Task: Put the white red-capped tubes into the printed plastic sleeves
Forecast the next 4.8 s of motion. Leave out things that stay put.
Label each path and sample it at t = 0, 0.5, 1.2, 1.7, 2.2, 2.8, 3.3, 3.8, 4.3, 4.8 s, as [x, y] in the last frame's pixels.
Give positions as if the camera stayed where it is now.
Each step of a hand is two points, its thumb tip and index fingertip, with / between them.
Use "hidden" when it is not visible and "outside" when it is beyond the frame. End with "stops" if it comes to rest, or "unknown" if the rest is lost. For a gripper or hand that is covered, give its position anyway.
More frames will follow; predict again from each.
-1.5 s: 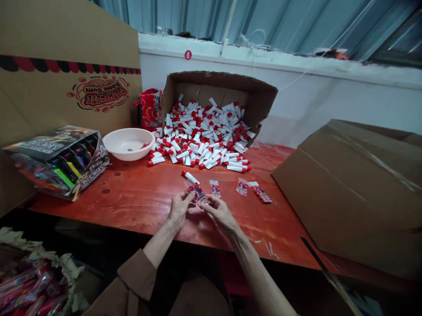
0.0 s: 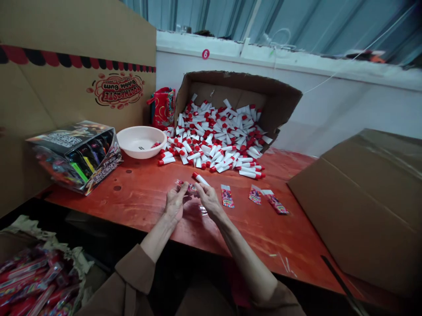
white red-capped tube: [200, 180] [205, 182] [200, 193] [198, 196] [194, 194] [188, 194] hidden hidden hidden hidden
printed plastic sleeve: [187, 188] [178, 183] [180, 181] [188, 180] [193, 192] [188, 194] hidden hidden hidden hidden
printed plastic sleeve: [204, 211] [204, 211] [204, 211] [204, 211] [204, 211] [201, 207] [199, 205] [173, 190] [147, 174] [134, 177]
left hand: [188, 182]/[188, 186] [172, 174]/[173, 179] [183, 178]/[181, 179] [196, 188]/[196, 187] [193, 189]/[197, 187] [189, 196]/[192, 194] [75, 252]/[75, 237] [179, 187]/[180, 189] [153, 170]/[155, 177] [142, 175]/[144, 178]
right hand: [195, 182]/[193, 193] [206, 186]/[203, 182] [206, 200]/[201, 193] [198, 197]/[196, 195] [198, 208]/[202, 205] [196, 209]/[197, 207] [202, 202]/[206, 206] [184, 194]/[186, 194] [161, 169]/[161, 175] [167, 174]/[168, 174]

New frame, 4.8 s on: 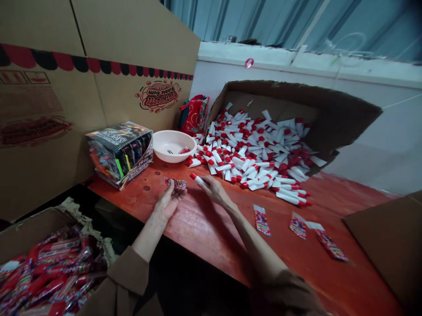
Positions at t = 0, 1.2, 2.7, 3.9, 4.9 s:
printed plastic sleeve: [177, 184] [201, 194] [242, 223] hidden hidden
white red-capped tube: [199, 182] [217, 205] [235, 228] hidden hidden
small bunch of printed plastic sleeves: [262, 220] [262, 220] [262, 220] [263, 216] [255, 229]
left hand: [173, 180]/[175, 183] [192, 187]/[195, 190] [230, 209]/[231, 204] [120, 258]/[119, 238] [251, 240]/[250, 238]
right hand: [198, 182]/[198, 183] [220, 211]/[217, 207] [235, 235]/[229, 244] [262, 219]/[263, 221] [266, 241]/[258, 230]

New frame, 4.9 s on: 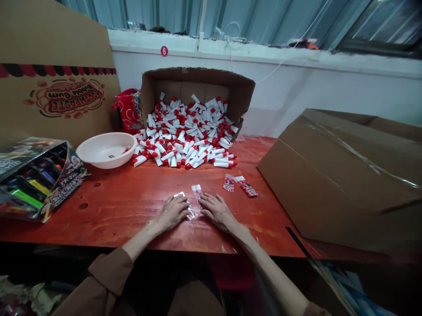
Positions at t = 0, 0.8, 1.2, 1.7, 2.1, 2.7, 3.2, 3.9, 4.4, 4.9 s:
small bunch of printed plastic sleeves: [193, 202] [203, 200] [214, 206] stops
printed plastic sleeve: [229, 183] [229, 183] [229, 183] [231, 181] [231, 200] [231, 200] hidden hidden hidden hidden
stack of printed plastic sleeves: [247, 187] [247, 187] [247, 187] [247, 187] [245, 185] [248, 185] [228, 186] [192, 186] [197, 186] [192, 182]
left hand: [191, 212]/[192, 210] [191, 194]/[190, 190] [210, 196]/[203, 203] [207, 192]/[204, 190] [208, 188]/[208, 189] [214, 187]/[214, 189] [226, 178]/[229, 185] [206, 181]/[201, 179] [214, 184]/[207, 180] [205, 179]/[202, 178]
right hand: [203, 208]/[198, 201] [217, 199]/[215, 195] [234, 196]/[237, 206] [229, 184]/[231, 184] [244, 189]/[247, 187] [251, 183]/[254, 185] [236, 184]/[236, 185] [224, 195]/[225, 196] [223, 190]/[225, 192] [215, 186]/[216, 189]

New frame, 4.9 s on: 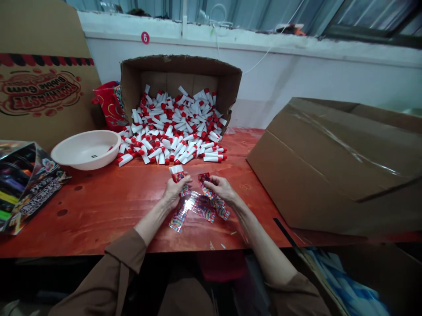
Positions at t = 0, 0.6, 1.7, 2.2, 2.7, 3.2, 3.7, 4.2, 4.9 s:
small bunch of printed plastic sleeves: [201, 206] [199, 206] [186, 212] stops
stack of printed plastic sleeves: [180, 180] [171, 183] [165, 190] [164, 192] [164, 199] [164, 190] [157, 189] [161, 189] [168, 182]
printed plastic sleeve: hidden hidden hidden hidden [187, 170] [211, 201] hidden hidden hidden
printed plastic sleeve: hidden hidden hidden hidden hidden hidden [171, 178] [168, 178] [188, 170]
left hand: [191, 176]/[188, 175] [181, 179]/[179, 180] [177, 182]/[176, 185] [171, 181]/[173, 186] [162, 183]/[172, 190] [177, 185]/[176, 188] [165, 177]/[168, 183] [160, 178]/[166, 180] [169, 168]/[174, 171]
right hand: [202, 183]/[204, 186] [200, 183]/[208, 191] [174, 187]/[175, 188] [176, 178]/[177, 178] [191, 157]/[191, 161] [176, 180]/[177, 185] [178, 166]/[179, 170] [178, 168]/[179, 171] [202, 158]/[201, 161]

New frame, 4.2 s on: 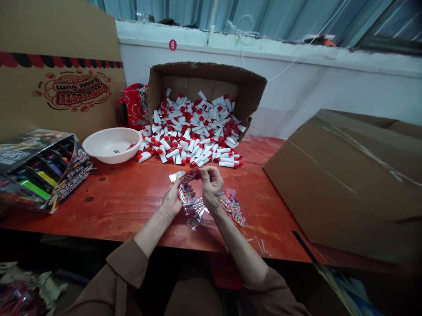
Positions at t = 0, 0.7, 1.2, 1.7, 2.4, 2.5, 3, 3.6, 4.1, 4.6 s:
stack of printed plastic sleeves: [183, 187] [190, 180] [186, 190] [188, 187] [185, 187] [187, 188] [187, 188] [187, 187] [189, 190] [197, 198]
printed plastic sleeve: [191, 176] [211, 171] [229, 170] hidden hidden hidden hidden hidden hidden hidden
left hand: [180, 176]/[186, 179] [192, 167]/[196, 171] [189, 178]/[189, 185] [200, 187]/[196, 189] [195, 182]/[193, 185] [190, 179]/[192, 185] [192, 179]/[194, 183] [194, 179]/[194, 183] [195, 176]/[195, 183] [203, 186]/[202, 192]
right hand: [203, 169]/[202, 172] [228, 161]/[225, 164] [244, 159]/[240, 163] [201, 180]/[202, 183] [195, 180]/[195, 184] [196, 180]/[196, 184] [197, 180]/[197, 183] [197, 180]/[198, 182] [200, 184]/[200, 189] [261, 153]/[261, 158]

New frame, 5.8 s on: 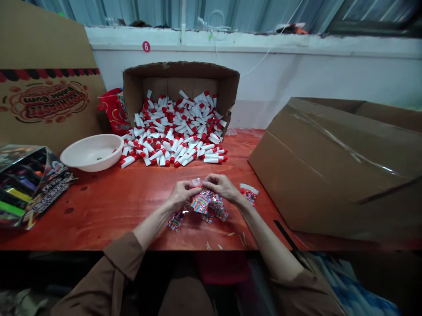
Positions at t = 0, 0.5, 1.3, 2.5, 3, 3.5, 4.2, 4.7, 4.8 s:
small bunch of printed plastic sleeves: [203, 205] [199, 210] stops
bunch of white red-capped tubes: [175, 156] [175, 156] [175, 156] [174, 153] [169, 164] [158, 180] [112, 192] stops
printed plastic sleeve: hidden hidden hidden hidden hidden hidden [152, 196] [144, 214] [142, 210]
left hand: [204, 189]/[200, 192] [185, 198]/[182, 204] [181, 200]/[179, 187] [146, 156]/[138, 152] [158, 167]/[150, 162] [148, 184]/[142, 174] [151, 193]/[155, 194] [145, 208]/[150, 210] [142, 204]/[147, 207]
right hand: [203, 184]/[204, 186] [195, 205]/[196, 204] [226, 179]/[225, 174] [212, 144]/[214, 146] [191, 153]/[194, 149] [177, 178]/[179, 177] [148, 191]/[153, 188] [149, 208]/[155, 217] [147, 202]/[154, 213]

